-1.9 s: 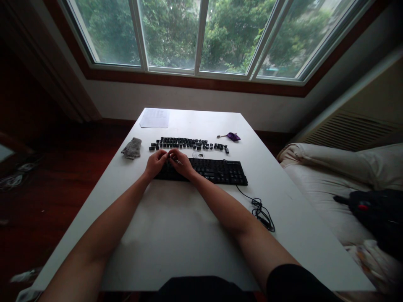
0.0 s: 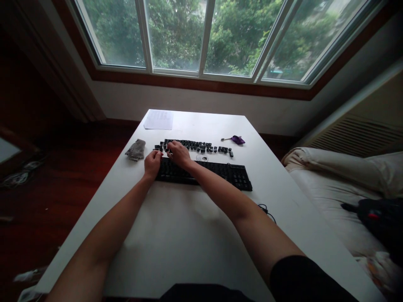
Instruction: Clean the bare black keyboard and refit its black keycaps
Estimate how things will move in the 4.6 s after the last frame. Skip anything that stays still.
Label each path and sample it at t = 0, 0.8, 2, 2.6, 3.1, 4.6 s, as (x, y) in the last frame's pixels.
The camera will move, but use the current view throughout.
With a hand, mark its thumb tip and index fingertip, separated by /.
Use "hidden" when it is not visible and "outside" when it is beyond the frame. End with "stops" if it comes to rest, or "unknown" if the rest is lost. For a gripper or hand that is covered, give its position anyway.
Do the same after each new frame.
small thin metal tool: (170, 153) hidden (201, 134) (182, 154) (165, 150) (185, 153)
black keycap: hidden hidden (197, 128) (178, 151) (165, 141) hidden
right hand: (169, 153)/(168, 149) (167, 150)/(166, 148) (201, 130)/(200, 128) (181, 153)/(180, 150) (168, 149)/(166, 147) (179, 153)/(178, 150)

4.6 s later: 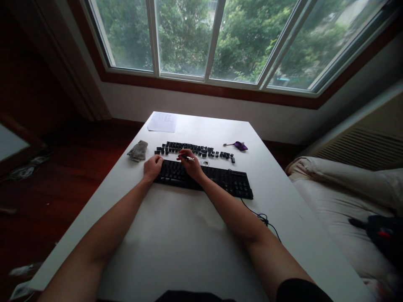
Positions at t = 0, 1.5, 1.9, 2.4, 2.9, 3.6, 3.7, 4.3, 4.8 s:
left hand: (162, 159)/(163, 161) (171, 168)/(174, 167) (176, 175)/(177, 172) (177, 167)/(178, 165) (172, 162)/(173, 161) stops
right hand: (180, 157)/(179, 153) (178, 164)/(177, 167) (181, 162)/(179, 166) (184, 159)/(182, 160) (180, 164)/(177, 160) stops

